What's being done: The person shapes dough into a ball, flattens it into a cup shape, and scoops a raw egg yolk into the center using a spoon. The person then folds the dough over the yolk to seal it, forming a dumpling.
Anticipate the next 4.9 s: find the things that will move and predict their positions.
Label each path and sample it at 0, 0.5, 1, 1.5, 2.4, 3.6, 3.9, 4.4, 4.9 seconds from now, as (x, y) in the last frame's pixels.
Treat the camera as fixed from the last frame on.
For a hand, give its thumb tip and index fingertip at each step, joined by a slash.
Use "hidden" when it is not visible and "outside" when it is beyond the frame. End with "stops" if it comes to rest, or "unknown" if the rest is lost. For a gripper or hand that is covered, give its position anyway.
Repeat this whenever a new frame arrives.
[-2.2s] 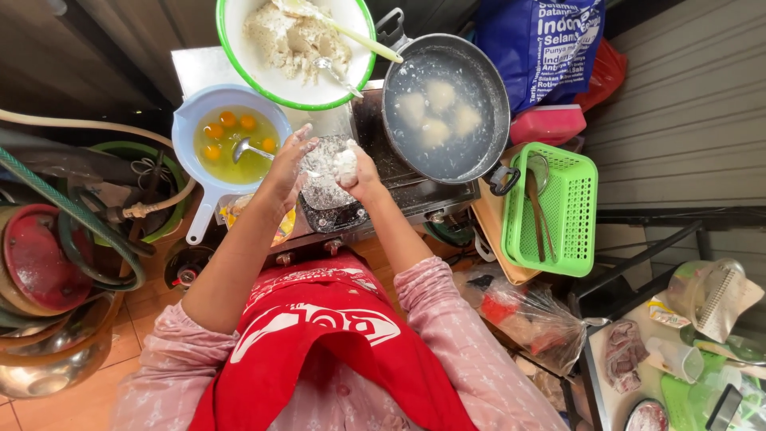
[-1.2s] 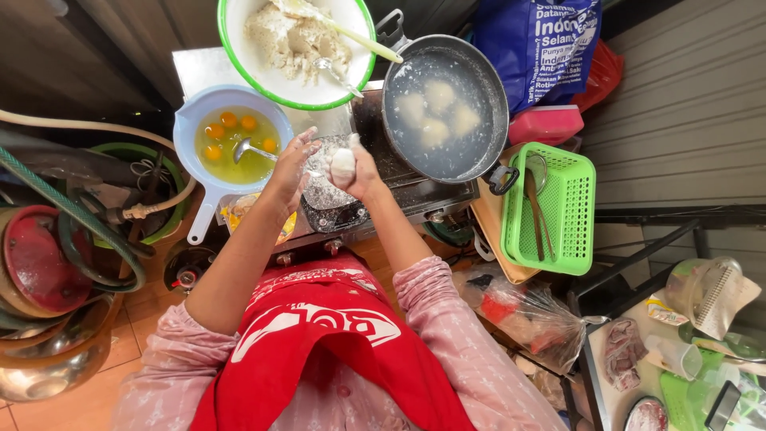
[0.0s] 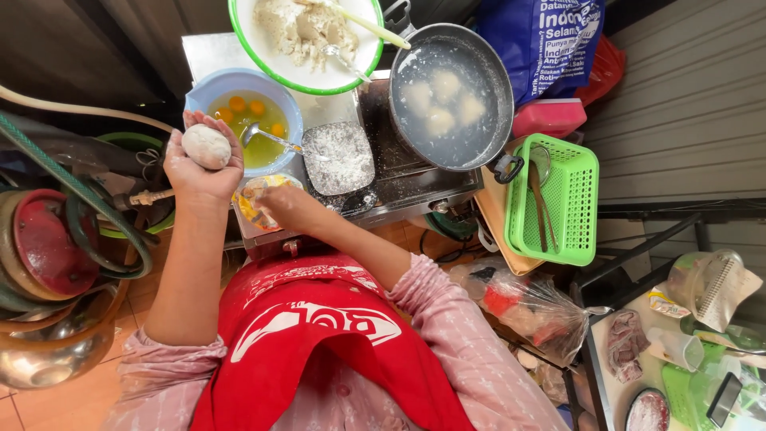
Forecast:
piece of white dough: (206, 146) (201, 152) (207, 152) (227, 146) (319, 144) (320, 136) (317, 139) (322, 136) (320, 147)
left hand: (177, 129)/(187, 112) (178, 139)/(185, 118) (184, 138)/(195, 117) (204, 127)/(221, 110) (315, 120)/(323, 123) (316, 116)/(333, 113) (316, 120)/(331, 119) (307, 109)/(323, 116) (312, 123)/(327, 128)
right hand: (267, 211)/(256, 202) (266, 210)/(269, 213) (264, 212)/(268, 213) (276, 198)/(269, 190) (322, 153)/(319, 127) (334, 143)/(323, 124) (327, 141)/(311, 118) (332, 142)/(320, 115) (336, 152)/(327, 144)

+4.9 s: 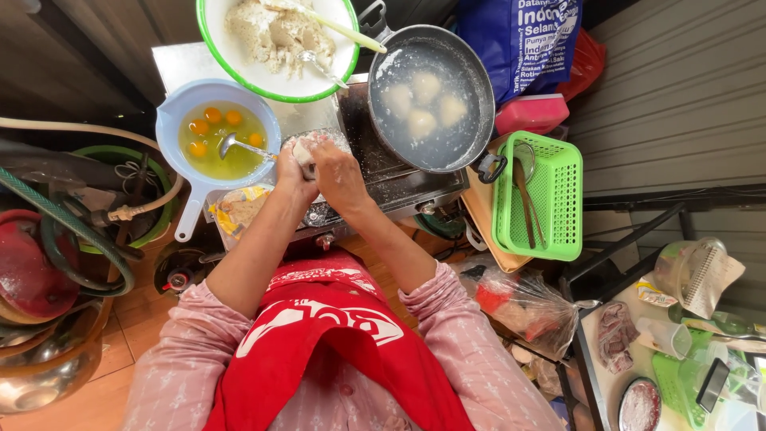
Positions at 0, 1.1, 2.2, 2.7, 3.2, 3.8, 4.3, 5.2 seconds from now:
left hand: (296, 133)/(311, 137) (297, 136)/(306, 144) (301, 138)/(313, 144) (302, 144)/(309, 154) (304, 141)/(309, 147) (303, 121)/(321, 119) (303, 135)/(312, 145) (301, 132)/(319, 136)
right hand: (320, 162)/(310, 154) (314, 163)/(308, 152) (316, 160)/(306, 143) (317, 165)/(313, 156) (316, 161)/(313, 158) (321, 156)/(309, 140) (318, 156)/(305, 143) (317, 158)/(298, 128)

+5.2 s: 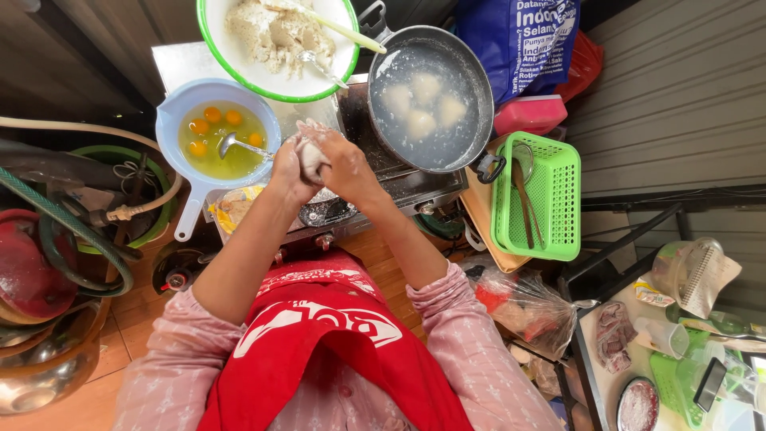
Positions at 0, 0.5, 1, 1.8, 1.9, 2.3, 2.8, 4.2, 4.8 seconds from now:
piece of white dough: (311, 159) (310, 167) (306, 169) (316, 158) (323, 150) (308, 173) (305, 178) (188, 162) (215, 164)
left hand: (301, 133)/(318, 137) (304, 135)/(323, 136) (301, 147)/(315, 150) (297, 136)/(313, 142) (294, 126)/(319, 127) (302, 150)/(318, 148) (306, 154)/(312, 156) (169, 140)/(178, 134) (198, 144)/(208, 137)
right hand: (317, 159)/(298, 130) (323, 164)/(312, 152) (319, 165)/(310, 157) (321, 159)/(300, 138) (335, 152)/(314, 126) (320, 169)/(314, 160) (312, 172)/(309, 166) (249, 221)/(254, 217) (250, 218)/(250, 216)

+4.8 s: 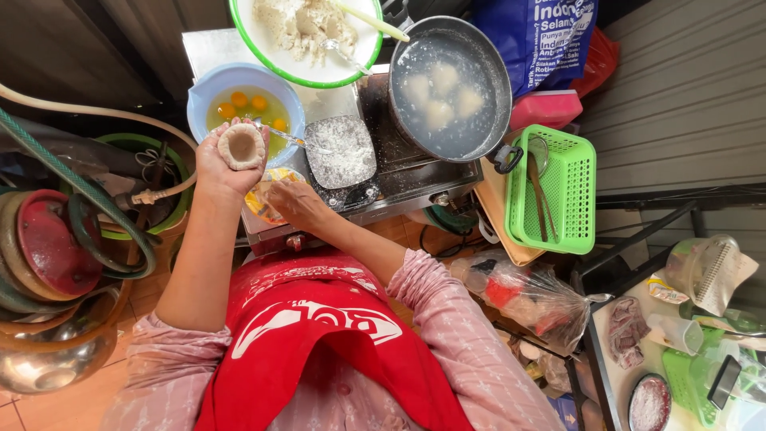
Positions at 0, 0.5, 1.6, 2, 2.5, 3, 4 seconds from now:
piece of white dough: (242, 146) (301, 149) (335, 133) (330, 137) (328, 142) (338, 140) (331, 150)
left hand: (226, 126)/(236, 119) (289, 126)/(292, 128) (330, 99)/(347, 99) (329, 100)/(336, 120) (322, 114)/(333, 130) (325, 115)/(341, 120) (324, 126)/(336, 136)
right hand: (271, 202)/(271, 201) (335, 139)/(334, 119) (326, 142)/(337, 126) (316, 138)/(330, 128) (325, 141)/(322, 125) (330, 149)/(340, 126) (342, 148)/(340, 149)

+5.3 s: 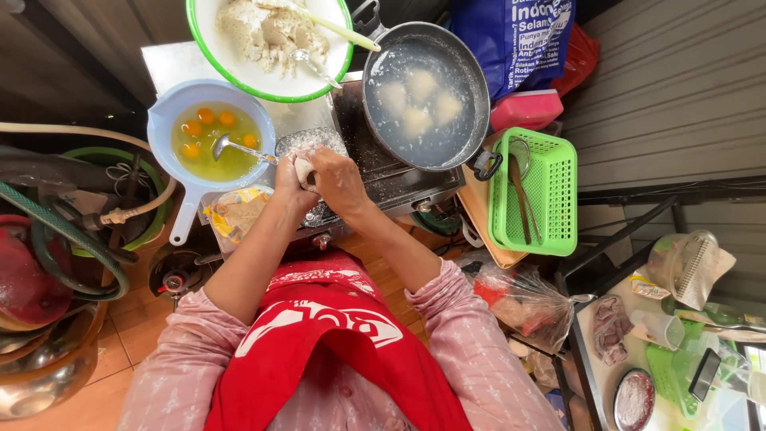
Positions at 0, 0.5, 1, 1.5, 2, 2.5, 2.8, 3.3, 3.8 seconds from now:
piece of white dough: (305, 172) (307, 179) (310, 178) (307, 181) (308, 186) (303, 192) (296, 187) (194, 173) (153, 174)
small metal ladle spoon: (235, 146) (235, 146) (235, 146) (235, 146) (235, 146) (235, 146) (235, 146) (239, 146) (226, 132)
left hand: (301, 151)/(310, 152) (311, 154)/(317, 156) (308, 152)/(319, 152) (307, 155)/(333, 152) (306, 163)/(315, 161) (306, 161)/(303, 169) (287, 162)/(297, 163) (176, 152)/(176, 148) (133, 157)/(133, 149)
right hand: (316, 163)/(309, 160) (313, 172)/(313, 172) (305, 171)/(283, 140) (317, 178)/(307, 167) (310, 179)/(308, 173) (299, 180)/(294, 178) (282, 154)/(272, 144) (272, 168)/(269, 151) (272, 157)/(265, 143)

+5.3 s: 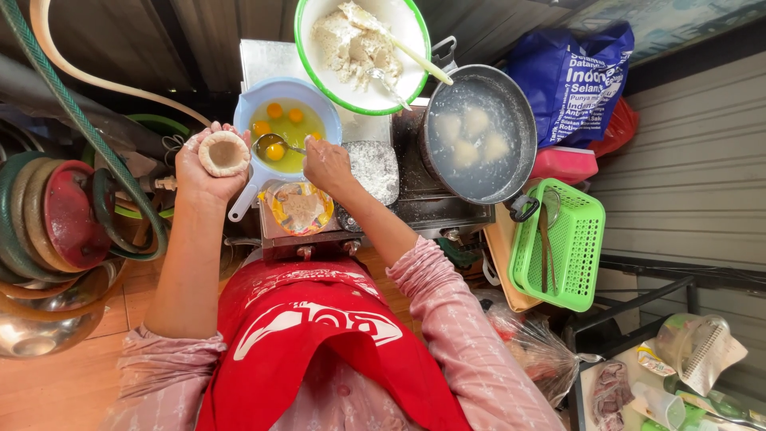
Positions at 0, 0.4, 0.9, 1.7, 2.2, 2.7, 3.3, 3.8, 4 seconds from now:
piece of white dough: (224, 153) (228, 153) (234, 152) (238, 153) (239, 152) (236, 151) (236, 151) (239, 154) (241, 156)
small metal ladle spoon: (280, 145) (302, 156) (322, 148) (300, 152) (317, 155) (295, 159) (305, 129) (294, 153) (292, 157)
left hand: (209, 135)/(216, 123) (213, 134)/(218, 125) (219, 133)/(224, 125) (224, 135)/(229, 127) (225, 134)/(231, 126) (222, 134)/(225, 128) (223, 134)/(228, 127) (226, 137)/(232, 129) (228, 138)/(233, 131)
right hand: (311, 156)/(311, 152) (329, 158)/(332, 154) (350, 144)/(351, 139) (323, 155)/(328, 153) (343, 158)/(346, 157) (321, 158)/(322, 158) (333, 129)/(338, 127) (321, 155)/(319, 155) (317, 162)/(316, 160)

